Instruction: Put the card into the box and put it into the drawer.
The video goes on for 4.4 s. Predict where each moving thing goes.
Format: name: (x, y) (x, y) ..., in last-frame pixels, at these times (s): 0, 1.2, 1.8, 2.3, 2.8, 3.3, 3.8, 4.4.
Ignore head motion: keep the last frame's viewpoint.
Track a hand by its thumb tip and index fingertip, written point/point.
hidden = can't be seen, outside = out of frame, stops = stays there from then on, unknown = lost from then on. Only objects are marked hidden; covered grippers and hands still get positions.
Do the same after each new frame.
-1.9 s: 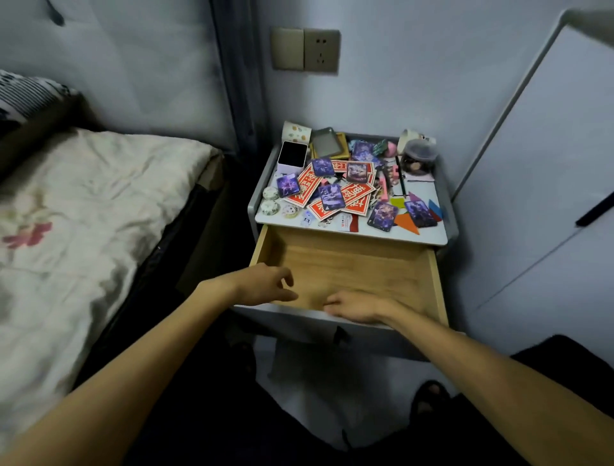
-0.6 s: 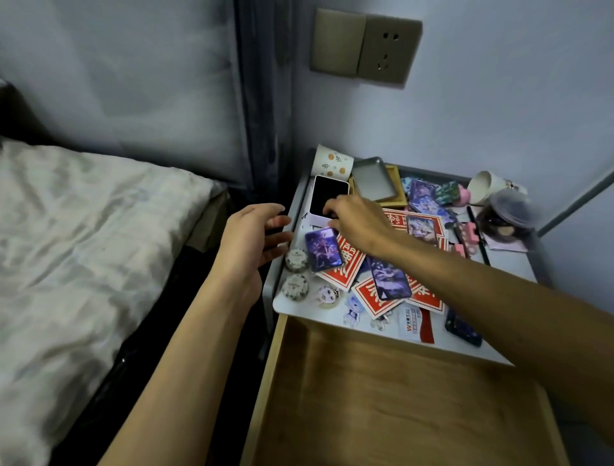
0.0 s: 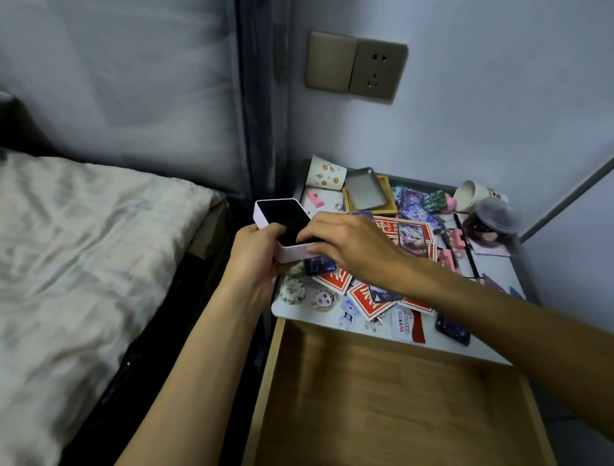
white tin box: (286, 229) (284, 220) (304, 226) (323, 237) (324, 233) stops
bright purple card: (320, 264) (359, 222) (363, 186) (343, 215) (328, 221) stops
blue-purple card: (361, 215) hidden (336, 202) (318, 235) hidden hidden hidden hidden
left hand: (283, 227)/(292, 227) (276, 222)/(283, 212) (292, 214)/(302, 220) (318, 226)/(321, 231) (319, 224)/(326, 228) (320, 224)/(323, 229) stops
right hand: (308, 245)/(299, 235) (344, 232)/(370, 211) (353, 186)/(350, 181) (335, 214)/(334, 214) (331, 211)/(337, 213) (400, 193)/(405, 197) (411, 218)/(429, 217) (392, 200)/(413, 201)

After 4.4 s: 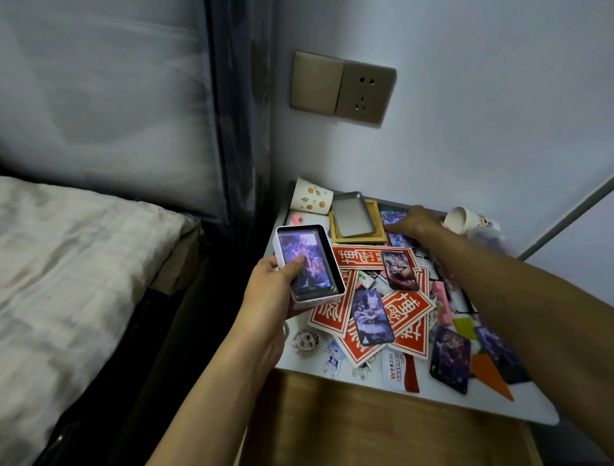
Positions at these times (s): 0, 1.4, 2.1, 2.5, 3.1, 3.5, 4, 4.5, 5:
white tin box: (309, 265) (332, 281) (340, 285) (310, 266) (312, 267) (313, 268) (316, 272) (325, 278) (342, 290)
light blue and pink card: hidden (368, 284) (344, 284) (312, 265) (312, 265) (315, 269) (317, 273) (328, 280) hidden
lavender card: (395, 227) (321, 266) hidden hidden hidden hidden hidden hidden hidden
pink and purple card: (400, 270) (400, 270) (400, 270) (400, 270) (398, 262) (381, 320) (371, 296) (423, 278) (377, 291)
purple card with white figure: (372, 317) (372, 317) (372, 317) (372, 317) (372, 317) (372, 317) (362, 301) (390, 270) (343, 287)
left hand: (304, 257)/(303, 260) (330, 272)/(338, 276) (333, 278)/(338, 278) (306, 261)/(313, 262) (305, 261)/(311, 264) (308, 264)/(315, 266) (310, 265)/(317, 268) (323, 271)/(326, 273) (337, 278)/(342, 281)
right hand: (381, 226)/(403, 226) (346, 270)/(352, 265) (330, 270)/(347, 273) (386, 250)/(401, 247) (389, 263)/(407, 256) (367, 319)/(385, 294) (356, 313)/(380, 288) (403, 258)/(402, 261) (353, 275)/(355, 272)

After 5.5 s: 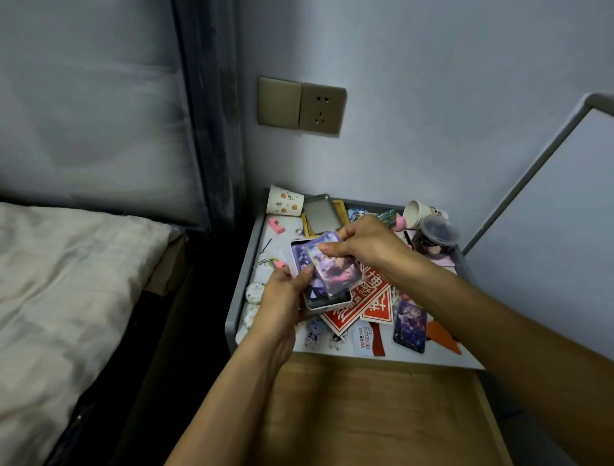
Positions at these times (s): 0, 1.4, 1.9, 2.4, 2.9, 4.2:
white tin box: (319, 277) (343, 297) (340, 295) (339, 294) (340, 295) (371, 331)
pink and purple card: (333, 262) (342, 292) (340, 291) (339, 290) (339, 291) hidden
dark violet card: hidden hidden (446, 313) (425, 319) (415, 318) (393, 319)
dark purple card: (411, 325) (411, 325) (411, 325) (411, 325) (411, 325) (378, 330)
left hand: (315, 266)/(319, 267) (338, 289)/(342, 292) (337, 286)/(340, 289) (335, 286)/(338, 290) (335, 287)/(337, 291) (368, 324)/(364, 322)
right hand: (317, 251)/(328, 253) (385, 286)/(384, 263) (433, 316)/(454, 315) (417, 314)/(425, 301) (397, 327)/(419, 304) (390, 300)/(388, 307)

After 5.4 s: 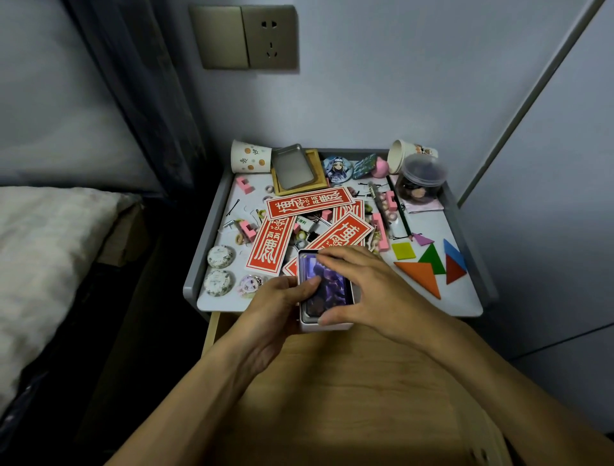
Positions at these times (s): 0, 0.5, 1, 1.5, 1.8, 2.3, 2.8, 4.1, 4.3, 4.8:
white tin box: (325, 290) (323, 288) (297, 256) (221, 223) (226, 227) (264, 248) (289, 262) (338, 293) (334, 295) (320, 288)
tin lid with picture: (294, 167) (294, 167) (294, 167) (292, 167) (291, 165) (362, 211) (366, 233) (339, 281) (336, 282) (320, 280)
dark violet card: (326, 286) (324, 284) (295, 250) (221, 218) (226, 222) (263, 243) (289, 259) hidden hidden hidden
left hand: (320, 281)/(327, 286) (320, 277)/(326, 284) (286, 248)/(293, 253) (216, 215)/(233, 218) (222, 219)/(237, 223) (263, 243)/(271, 246) (285, 257)/(292, 260) (312, 262)/(344, 263) (313, 262)/(342, 261) (318, 276)/(330, 268)
right hand: (315, 316)/(316, 246) (313, 309)/(315, 242) (296, 241)/(298, 205) (310, 162)/(315, 158) (309, 157)/(311, 153) (358, 218)/(340, 217) (402, 221)/(353, 220) (315, 289)/(356, 245) (310, 294)/(353, 247) (303, 304)/(339, 242)

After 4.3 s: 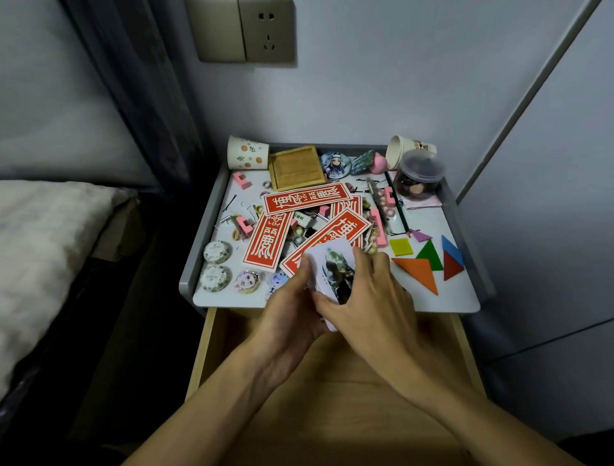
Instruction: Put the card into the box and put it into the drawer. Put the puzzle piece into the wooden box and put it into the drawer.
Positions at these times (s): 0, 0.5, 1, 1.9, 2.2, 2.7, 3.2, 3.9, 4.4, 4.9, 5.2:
white tin box: (330, 290) (316, 284) (306, 282) (270, 361) (271, 344) (252, 341) (248, 347) (232, 333) stops
tin lid with picture: (332, 278) (316, 275) (306, 276) (270, 356) (271, 338) (251, 336) (248, 342) (232, 332) stops
square wooden puzzle tray: (296, 168) (296, 168) (296, 168) (296, 168) (296, 168) (296, 168) (296, 168) (296, 168) (298, 163) (321, 193) (314, 261)
left hand: (309, 257)/(339, 257) (315, 271)/(327, 263) (275, 236)/(280, 255) (232, 310)/(222, 328) (205, 334)/(201, 338) (201, 334)/(205, 330) (198, 333)/(200, 332) (231, 226)/(239, 236) (233, 210)/(242, 217) (288, 230)/(297, 244) (304, 271)/(309, 262)
right hand: (306, 289)/(349, 242) (299, 299)/(335, 237) (330, 282)/(318, 282) (293, 359)/(290, 363) (288, 337)/(290, 344) (266, 337)/(274, 333) (271, 344)/(279, 337) (309, 178)/(317, 181) (324, 153)/(325, 158) (343, 212)/(355, 172) (351, 275)/(351, 258)

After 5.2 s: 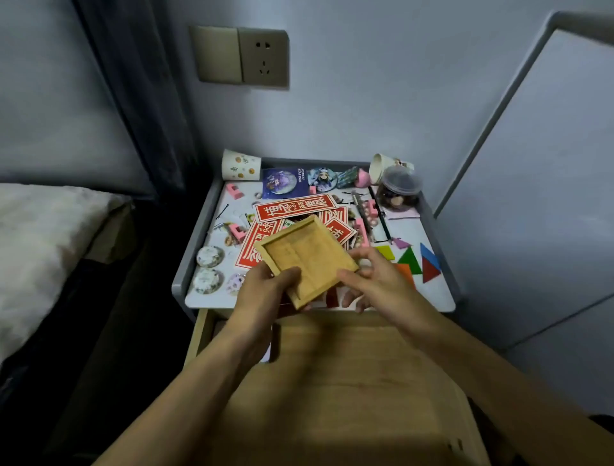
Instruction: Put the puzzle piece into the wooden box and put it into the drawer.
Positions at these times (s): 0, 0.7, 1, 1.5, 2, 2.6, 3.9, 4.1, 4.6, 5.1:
square wooden puzzle tray: (307, 260) (319, 266) (319, 268) (319, 263) (339, 282) (335, 280) (334, 280) (330, 278) (332, 279) (317, 268)
green triangle puzzle piece: (410, 260) (407, 257) (406, 260) (393, 265) (347, 293) (356, 270) (334, 298) (330, 298) (327, 298) (296, 271)
orange triangle puzzle piece: (405, 272) (405, 272) (396, 276) (407, 255) (363, 274) (360, 237) (350, 250) (355, 262) (351, 293) (326, 288)
left hand: (298, 269)/(302, 261) (309, 270)/(312, 260) (309, 271)/(313, 263) (314, 279)/(311, 259) (328, 275)/(334, 277) (327, 278)/(328, 280) (319, 286)/(325, 285) (316, 285)/(321, 284) (311, 285)/(318, 285) (319, 284)/(306, 268)
right hand: (341, 273)/(341, 258) (388, 278)/(399, 249) (388, 281)/(395, 260) (397, 257)/(401, 236) (348, 284)/(337, 267) (353, 244)/(345, 217) (348, 252)/(344, 244) (351, 263)/(350, 246) (348, 267)/(348, 242) (332, 272)/(331, 273)

